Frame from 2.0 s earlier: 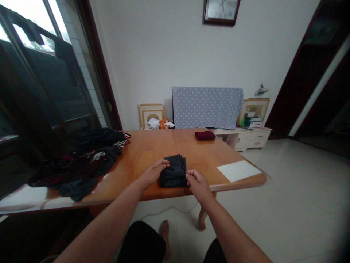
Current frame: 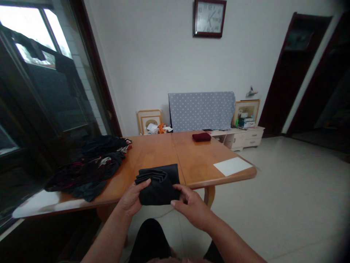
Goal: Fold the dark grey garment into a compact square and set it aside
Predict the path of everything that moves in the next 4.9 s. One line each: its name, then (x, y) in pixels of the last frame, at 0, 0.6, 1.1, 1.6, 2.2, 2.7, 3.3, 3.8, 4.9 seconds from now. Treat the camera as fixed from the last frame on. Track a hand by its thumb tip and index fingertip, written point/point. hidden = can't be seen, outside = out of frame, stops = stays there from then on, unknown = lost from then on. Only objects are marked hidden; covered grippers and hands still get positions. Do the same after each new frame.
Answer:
dark grey garment: (159, 185) (158, 187) (153, 191) (154, 192) (160, 198) (166, 206) (169, 184) (170, 175) (170, 181)
left hand: (151, 182)/(154, 175) (148, 185)/(151, 177) (142, 191)/(143, 182) (143, 192)/(141, 180) (153, 196)/(154, 183) (157, 201)/(159, 189) (162, 173)/(163, 167) (165, 161)/(163, 163) (171, 184)/(172, 171)
right hand: (174, 205)/(172, 190) (175, 206)/(180, 204) (175, 215)/(180, 213) (175, 214)/(177, 210) (180, 199)/(179, 190) (180, 204)/(181, 182) (183, 179)/(183, 174) (180, 168)/(183, 169) (178, 178)/(178, 173)

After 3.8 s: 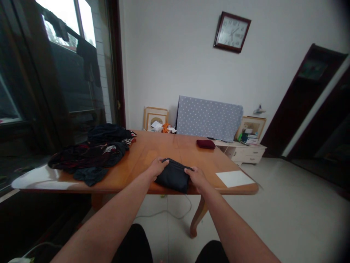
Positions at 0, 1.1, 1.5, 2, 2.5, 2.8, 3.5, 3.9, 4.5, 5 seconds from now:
dark grey garment: (174, 175) (178, 180) (174, 198) (177, 201) (179, 205) (177, 197) (179, 197) (185, 194) (188, 201) (186, 204)
left hand: (171, 160)/(168, 162) (179, 183)/(182, 171) (179, 196)/(181, 180) (184, 200)/(187, 183) (176, 190)/(180, 181) (175, 179)/(178, 174) (173, 187)/(173, 177) (174, 193)/(175, 178) (176, 197)/(172, 193) (173, 194)/(164, 194)
right hand: (185, 169)/(187, 171) (188, 178)/(187, 173) (184, 190)/(179, 187) (184, 185)/(183, 186) (210, 167)/(197, 171) (190, 185)/(184, 177) (187, 191)/(184, 181) (193, 193)/(189, 183) (197, 197)/(192, 184) (196, 197)/(191, 186)

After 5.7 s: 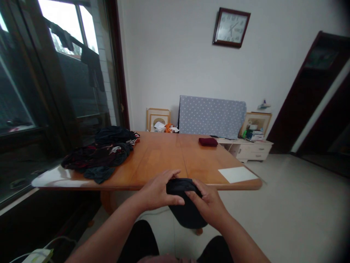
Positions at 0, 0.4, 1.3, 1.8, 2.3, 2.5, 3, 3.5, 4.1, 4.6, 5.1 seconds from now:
dark grey garment: (185, 204) (187, 209) (183, 159) (179, 167) (184, 166) (182, 165) (187, 166) stops
left hand: (182, 203)/(181, 174) (186, 190)/(186, 188) (173, 158)/(174, 155) (170, 177)/(171, 169) (188, 173)/(188, 163) (190, 173)/(192, 165) (186, 162)/(187, 162) (185, 161)/(186, 161) (186, 163)/(187, 161) stops
right hand: (189, 192)/(186, 187) (187, 192)/(187, 183) (194, 163)/(190, 157) (186, 180)/(185, 171) (201, 170)/(199, 167) (200, 171)/(199, 166) (199, 174)/(196, 167) (201, 168)/(196, 164) (198, 166)/(196, 164) (194, 163)/(192, 161) (196, 162)/(194, 166)

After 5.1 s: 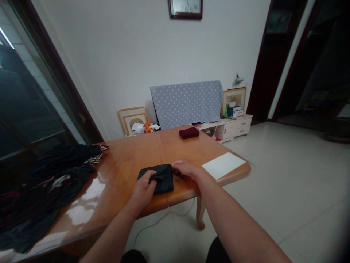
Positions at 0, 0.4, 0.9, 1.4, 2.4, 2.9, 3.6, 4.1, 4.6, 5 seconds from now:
dark grey garment: (159, 178) (160, 178) (158, 179) (159, 177) (155, 179) (154, 181) (149, 185) (154, 186) (159, 183) (156, 184)
left hand: (155, 179)/(159, 175) (156, 175)/(157, 173) (157, 176)/(158, 176) (154, 170)/(155, 171) (159, 187)/(163, 184) (163, 195)/(167, 188) (160, 198)/(167, 189) (144, 172)/(150, 166) (155, 181)/(156, 171) (155, 182)/(156, 171)
right hand: (172, 168)/(171, 172) (170, 172)/(168, 174) (169, 168)/(170, 170) (166, 172)/(169, 174) (173, 173)/(170, 175) (173, 172)/(170, 173) (165, 180)/(164, 171) (166, 180)/(166, 171) (170, 174)/(170, 169) (160, 196)/(158, 187)

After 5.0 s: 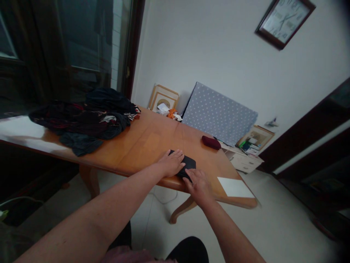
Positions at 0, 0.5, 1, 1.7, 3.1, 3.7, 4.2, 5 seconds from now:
dark grey garment: (184, 167) (178, 164) (180, 163) (180, 163) (181, 163) (180, 162) (187, 167) (187, 213)
left hand: (185, 165)/(186, 157) (167, 151)/(171, 154) (176, 174)/(181, 166) (176, 171)/(180, 166) (175, 174)/(179, 168) (175, 174)/(179, 167) (178, 169)/(182, 164) (188, 199)/(197, 193)
right hand: (187, 178)/(186, 170) (187, 178)/(185, 171) (187, 178)/(185, 171) (186, 173)/(184, 170) (186, 178)/(185, 174) (188, 176)/(186, 171) (195, 172)/(192, 166) (205, 208)/(202, 200)

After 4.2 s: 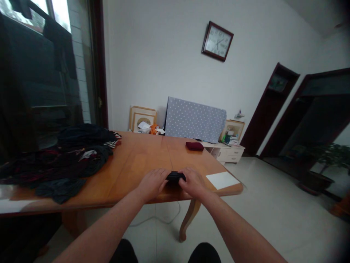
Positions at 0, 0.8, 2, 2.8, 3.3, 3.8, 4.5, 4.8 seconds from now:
dark grey garment: (174, 178) (177, 217) (191, 234) (184, 240) (195, 226) stops
left hand: (167, 182)/(170, 176) (174, 203)/(182, 197) (187, 242)/(185, 198) (184, 217)/(184, 209) (188, 253)/(184, 210) (186, 231)/(185, 220) (177, 237)/(181, 223) (176, 233)/(172, 226)
right hand: (182, 180)/(179, 175) (191, 207)/(188, 201) (196, 228)/(193, 221) (188, 214)/(185, 211) (215, 214)/(207, 203) (216, 213)/(207, 204) stops

